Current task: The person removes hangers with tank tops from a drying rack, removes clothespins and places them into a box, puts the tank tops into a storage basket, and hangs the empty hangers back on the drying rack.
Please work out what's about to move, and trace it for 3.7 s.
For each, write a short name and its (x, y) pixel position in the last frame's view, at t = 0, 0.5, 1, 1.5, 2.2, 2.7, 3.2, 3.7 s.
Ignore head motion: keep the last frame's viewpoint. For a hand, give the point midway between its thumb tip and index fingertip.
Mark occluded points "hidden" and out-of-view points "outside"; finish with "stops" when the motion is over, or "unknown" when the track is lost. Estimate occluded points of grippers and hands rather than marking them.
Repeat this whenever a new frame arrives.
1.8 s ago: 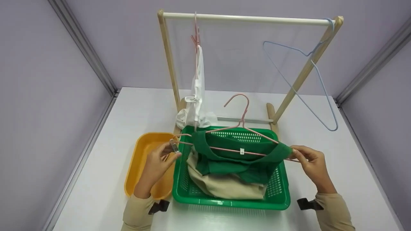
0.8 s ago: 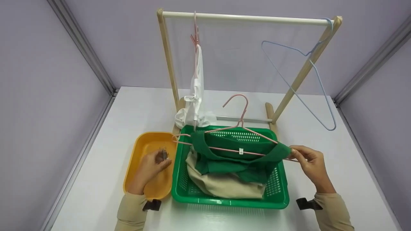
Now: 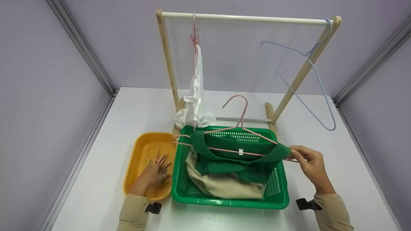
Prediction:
gray clothespin: (162, 171) (161, 177) (160, 183) (161, 183) hidden hidden hidden hidden
pink wire hanger: (241, 132) (240, 132) (240, 132) (239, 134) (235, 136) (232, 138) (226, 139) (225, 138)
left hand: (169, 174) (165, 179) (166, 172) (166, 148) (182, 142) (193, 144) (199, 144) (197, 141)

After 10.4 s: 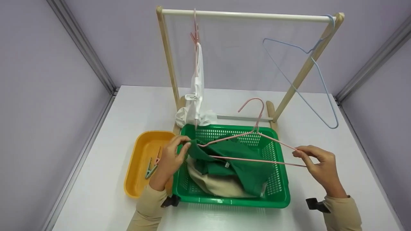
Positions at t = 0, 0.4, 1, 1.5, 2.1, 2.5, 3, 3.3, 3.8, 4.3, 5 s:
pink wire hanger: (255, 138) (263, 137) (271, 134) (277, 126) (279, 124) (283, 114) (288, 92) (294, 77) (303, 59) (304, 56) (298, 59)
left hand: (192, 142) (190, 142) (189, 149) (192, 162) (193, 159) (193, 156) (194, 156) (194, 156) (194, 155) (194, 149) (196, 148)
right hand: (295, 150) (304, 150) (315, 149) (321, 148) (322, 147) (322, 141) (322, 124) (325, 113) (330, 97) (328, 90) (320, 95)

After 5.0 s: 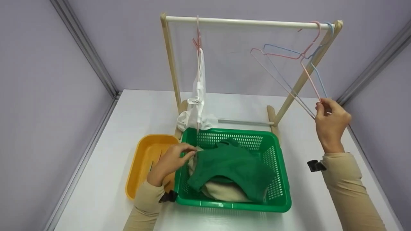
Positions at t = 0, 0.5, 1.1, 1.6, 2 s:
right hand: (320, 100) (319, 99) (305, 99) (272, 106) (251, 117)

